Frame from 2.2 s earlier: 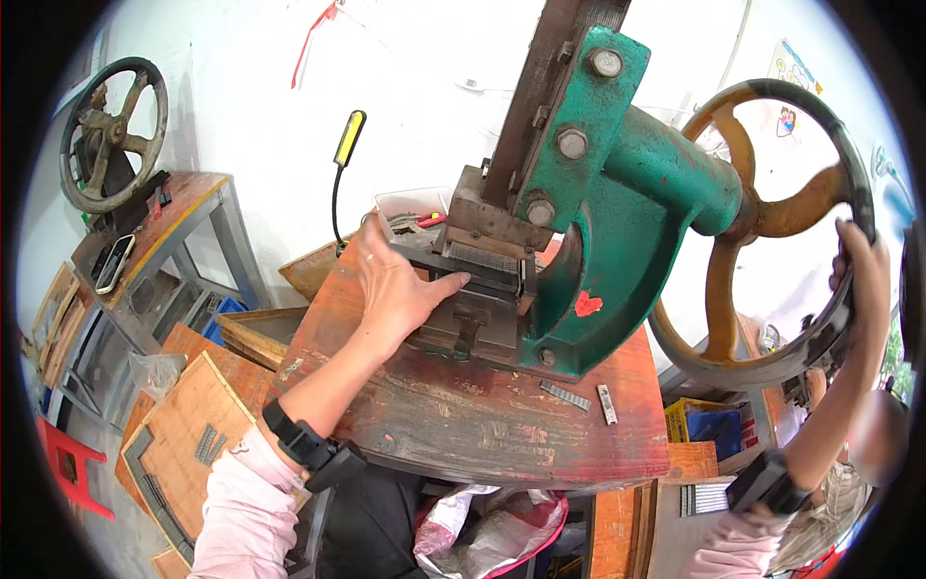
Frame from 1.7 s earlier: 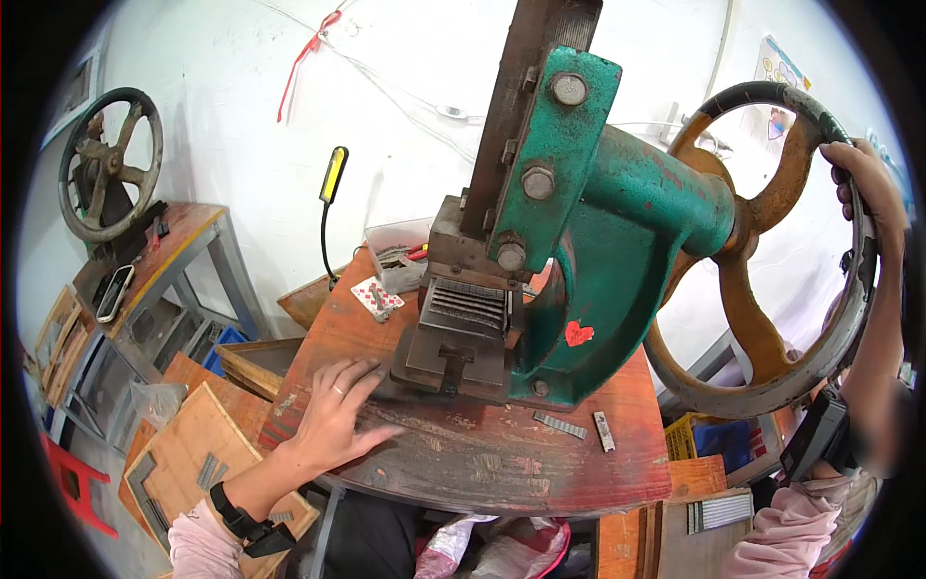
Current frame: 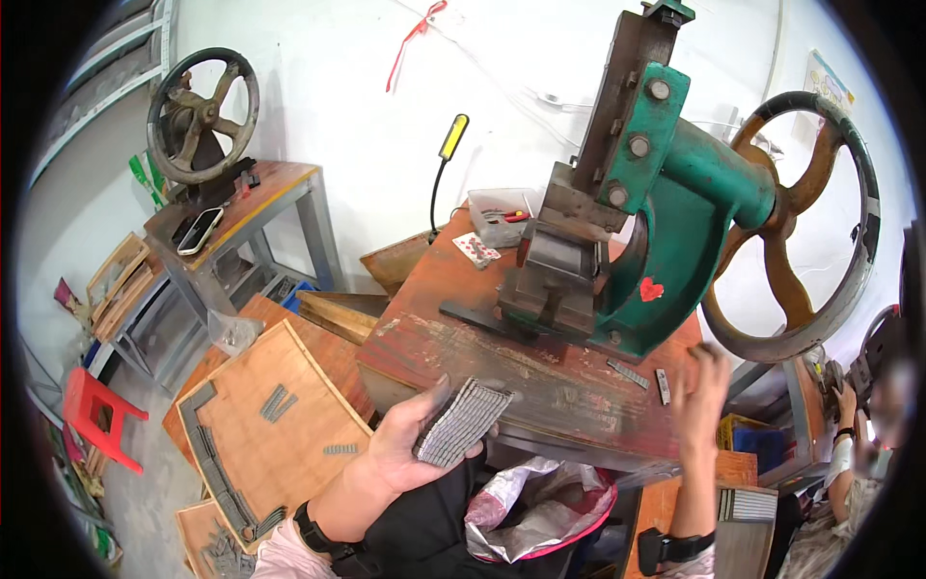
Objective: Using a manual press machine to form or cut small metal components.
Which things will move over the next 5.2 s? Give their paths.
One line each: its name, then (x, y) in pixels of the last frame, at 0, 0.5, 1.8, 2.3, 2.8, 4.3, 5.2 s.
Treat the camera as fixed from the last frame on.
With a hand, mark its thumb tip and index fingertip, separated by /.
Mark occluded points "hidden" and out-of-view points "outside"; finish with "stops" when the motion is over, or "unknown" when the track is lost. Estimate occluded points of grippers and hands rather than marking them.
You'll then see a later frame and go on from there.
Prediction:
stack of gray ridged metal strips: (462, 423) (497, 440) hidden hidden hidden hidden hidden
stack of gray ridged metal strips: (266, 523) (266, 523) (266, 523) (271, 517) (272, 514) (248, 387) (268, 389)
left hand: (448, 382)/(488, 380) (481, 404)/(512, 409) (271, 505)/(265, 492) (276, 531)/(279, 512) (278, 528)/(282, 507) (258, 407)/(251, 392) (279, 408)/(270, 391)
right hand: (694, 360)/(706, 344) (640, 390)/(665, 373) (660, 387)/(678, 374) (651, 383)/(664, 371) (651, 382)/(664, 373) (666, 390)/(673, 386) (665, 392)/(672, 389)

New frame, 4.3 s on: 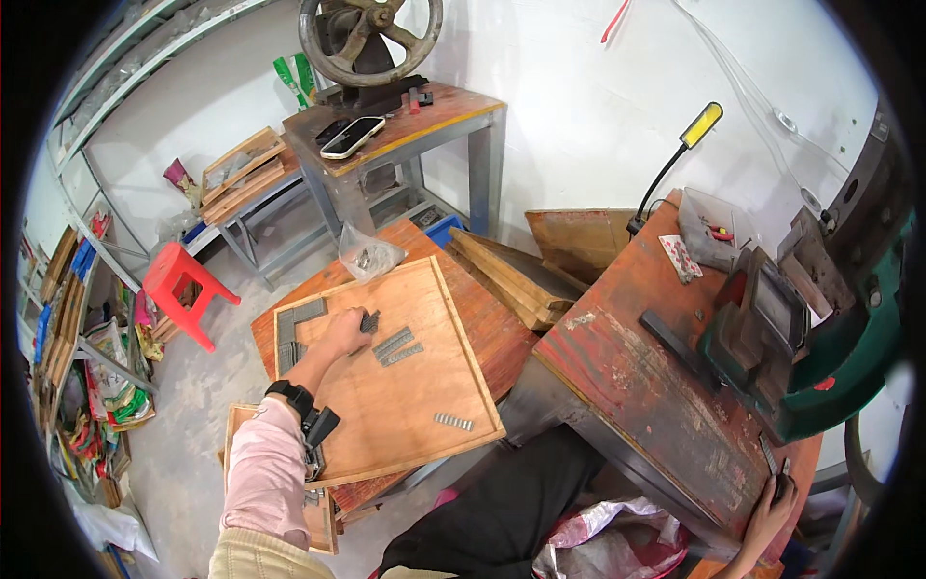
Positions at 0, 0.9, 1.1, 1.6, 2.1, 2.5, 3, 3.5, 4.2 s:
stack of gray ridged metal strips: (369, 321) (390, 331) (392, 329) (404, 351) (400, 346) (622, 395) (723, 465) (710, 459) (696, 451)
left hand: (369, 340)/(367, 321) (393, 347)/(389, 326) (391, 345)/(388, 328) (404, 367)/(400, 341) (396, 352)/(395, 339) (577, 405)/(599, 363) (691, 466)/(720, 439) (684, 471)/(707, 431) (655, 449)/(691, 404)
right hand: (778, 480)/(783, 477) (778, 482)/(782, 480) (778, 482)/(782, 481) (775, 482)/(781, 479) (768, 484)/(778, 479) (763, 480)/(777, 475) (773, 482)/(777, 473) (766, 466)/(743, 430) (683, 470)/(710, 437)

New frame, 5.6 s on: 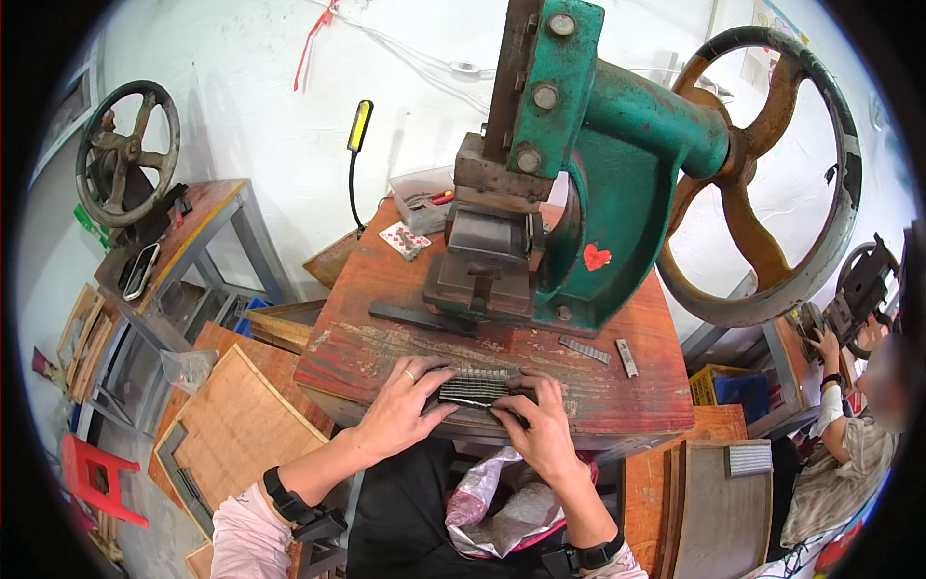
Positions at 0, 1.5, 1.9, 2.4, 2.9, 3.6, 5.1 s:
thin gray ridged metal strips: (466, 402) (465, 400) (468, 401) (467, 410) (462, 421) (450, 429) (280, 486)
left hand: (451, 410)/(452, 371) (473, 409)/(475, 391) (478, 412)/(479, 390) (478, 418)/(480, 396) (470, 424)/(472, 403) (455, 436)/(457, 421) (303, 488)/(297, 477)
right hand: (498, 414)/(500, 401) (495, 407)/(495, 396) (495, 411)/(495, 400) (493, 418)/(493, 404) (492, 427)/(492, 410) (473, 431)/(475, 421) (317, 486)/(315, 462)

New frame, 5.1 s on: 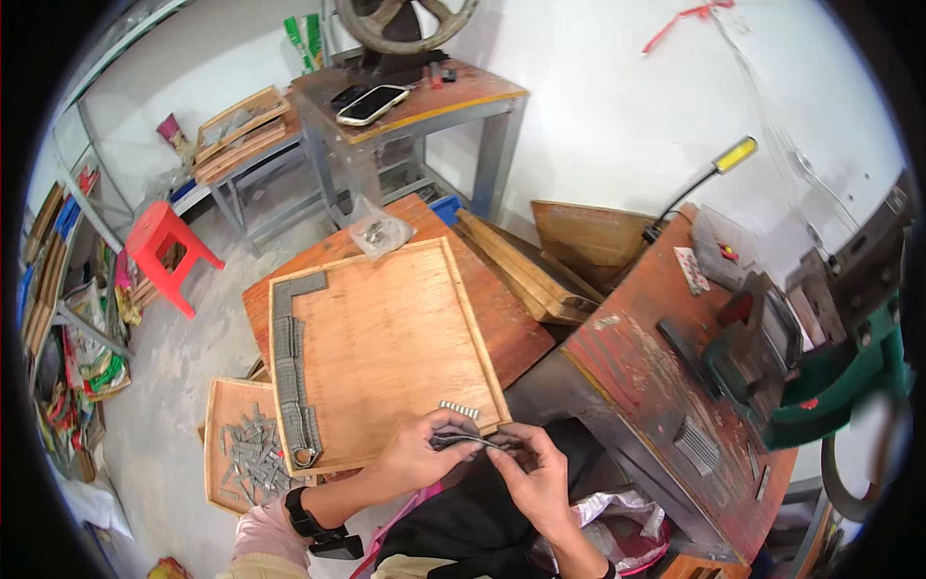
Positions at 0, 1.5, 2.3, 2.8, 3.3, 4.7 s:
flat dark metal bar: (689, 358) (689, 358) (689, 358) (689, 358) (713, 361) (746, 308)
stack of gray ridged metal strips: (697, 446) (694, 443) (731, 418) (776, 319) (777, 322) hidden
thin gray ridged metal strips: (466, 439) (453, 384) stops
left hand: (477, 445)/(475, 429) (570, 411)/(584, 382) (699, 419)/(740, 379) (760, 311)/(770, 239) (694, 354)/(713, 340) (759, 318)/(713, 253)
right hand: (492, 450)/(506, 425) (694, 469)/(718, 442) (722, 441)/(766, 406) (781, 343)/(814, 329) (784, 345)/(813, 331) unknown

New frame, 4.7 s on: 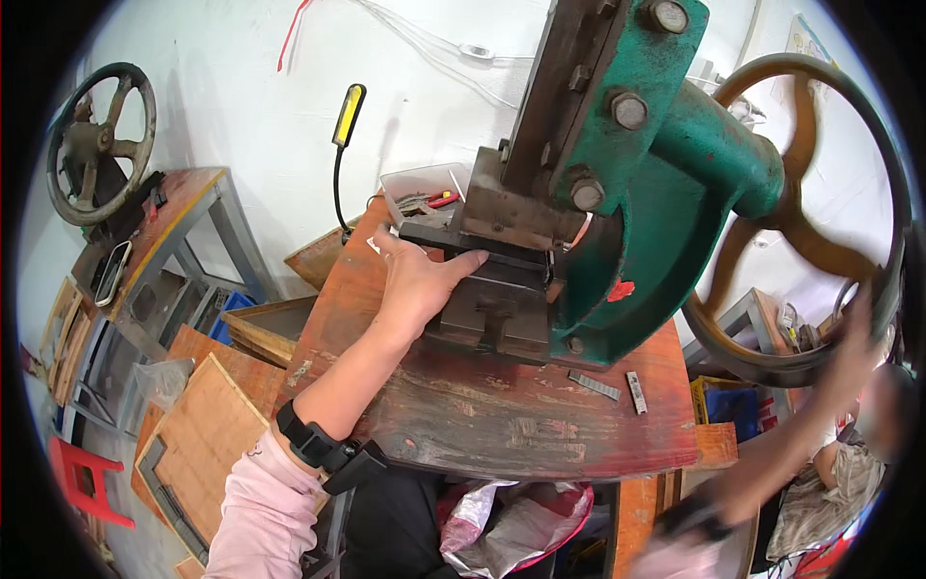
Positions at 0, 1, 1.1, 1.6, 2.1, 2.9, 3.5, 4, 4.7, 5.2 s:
flat dark metal bar: (472, 248) (472, 246) (472, 247) (412, 382) (420, 348) stops
stack of gray ridged metal strips: hidden hidden hidden (501, 251) (521, 260) (521, 268) (508, 268) (486, 545) hidden hidden
left hand: (479, 254)/(394, 224) (482, 249)/(415, 224) (471, 248)/(393, 195) (392, 399)/(394, 353) (521, 294)/(506, 239) (505, 297)/(515, 252) (492, 306)/(503, 256) (488, 534)/(497, 541) (192, 506)/(177, 508) (183, 504)/(167, 504)
right hand: (846, 282)/(854, 293) (845, 303)/(849, 303) (885, 230)/(881, 245) (852, 111)/(855, 141) (862, 121)/(873, 161) (867, 123)/(870, 154) unknown

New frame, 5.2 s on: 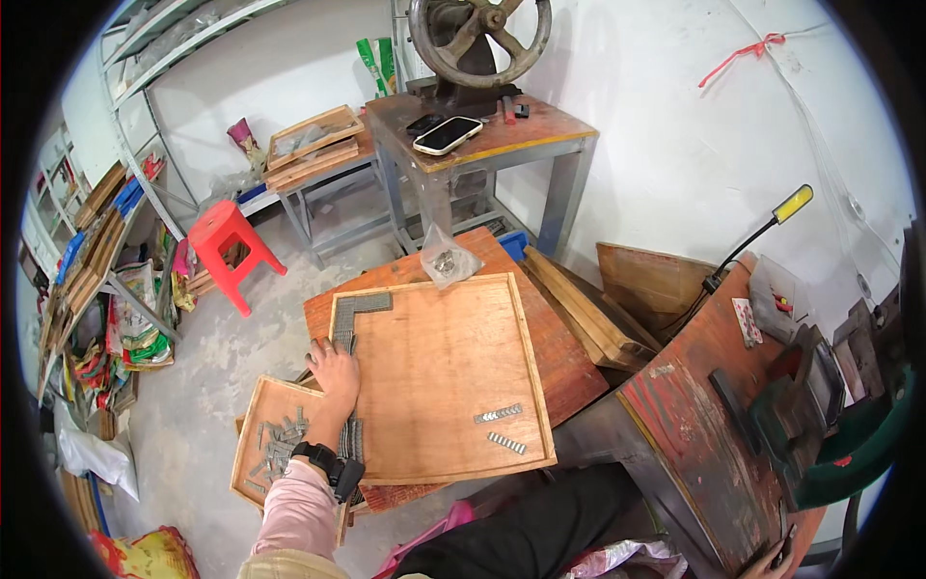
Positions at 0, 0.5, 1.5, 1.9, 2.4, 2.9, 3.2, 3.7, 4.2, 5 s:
stack of gray ridged metal strips: (342, 349) (342, 347) (342, 346) (356, 344) (400, 350) (685, 472) (735, 514) (740, 511) (750, 513) (750, 513)
left hand: (352, 357)/(333, 344) (347, 356)/(325, 347) (351, 356)/(326, 348) (364, 358)/(346, 346) (402, 363)/(390, 354) (663, 492)/(682, 450) (709, 522)/(736, 490) (712, 519)/(755, 484) (720, 553)/(721, 539) (709, 563)/(718, 541)
right hand: (787, 538)/(795, 531) (786, 541)/(789, 539) (784, 542)/(787, 543) (784, 542)/(789, 541) (774, 547)/(781, 542) (767, 544)/(774, 540) (753, 552)/(764, 546) (728, 539)/(738, 534) (730, 562)/(743, 557) (714, 562)/(729, 555)

